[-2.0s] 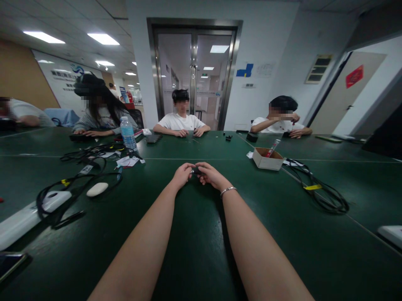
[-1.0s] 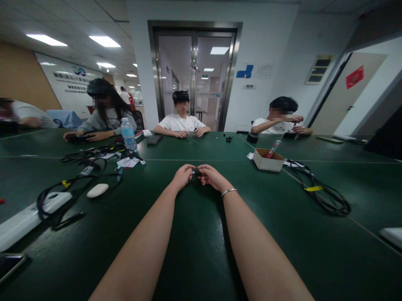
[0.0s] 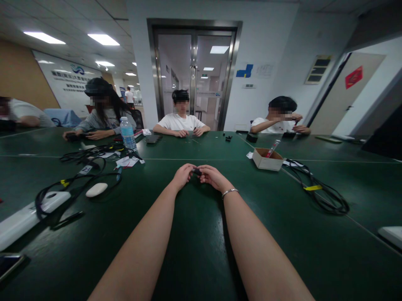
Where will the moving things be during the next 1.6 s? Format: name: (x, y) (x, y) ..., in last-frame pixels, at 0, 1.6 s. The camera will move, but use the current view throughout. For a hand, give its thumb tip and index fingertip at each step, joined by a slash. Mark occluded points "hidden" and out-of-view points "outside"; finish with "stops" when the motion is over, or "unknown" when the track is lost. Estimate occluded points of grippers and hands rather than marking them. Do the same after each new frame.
right hand: (199, 171)/(198, 169) (193, 180)/(194, 172)

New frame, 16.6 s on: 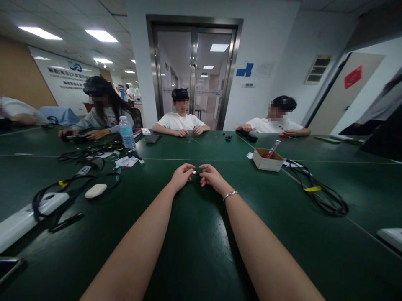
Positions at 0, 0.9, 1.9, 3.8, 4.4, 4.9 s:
small black plastic part: (199, 173) (200, 173) (211, 186) (194, 173) stops
left hand: (192, 170)/(195, 168) (193, 170)/(195, 169) (191, 174)/(187, 174) unknown
right hand: (199, 173)/(201, 168) (198, 173)/(199, 169) (211, 193)/(209, 186) (190, 179)/(191, 175) (191, 178)/(193, 174) (194, 175)/(193, 173)

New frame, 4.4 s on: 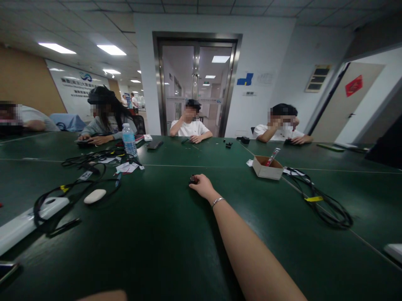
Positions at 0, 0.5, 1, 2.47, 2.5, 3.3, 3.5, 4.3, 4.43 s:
right hand: (189, 185)/(191, 181) (192, 182)/(191, 179) (192, 181)/(192, 178) (195, 179)/(196, 173) (195, 179)/(195, 173) (195, 179)/(197, 173) (195, 179)/(197, 173) (196, 176)/(197, 174) (196, 175)/(197, 174)

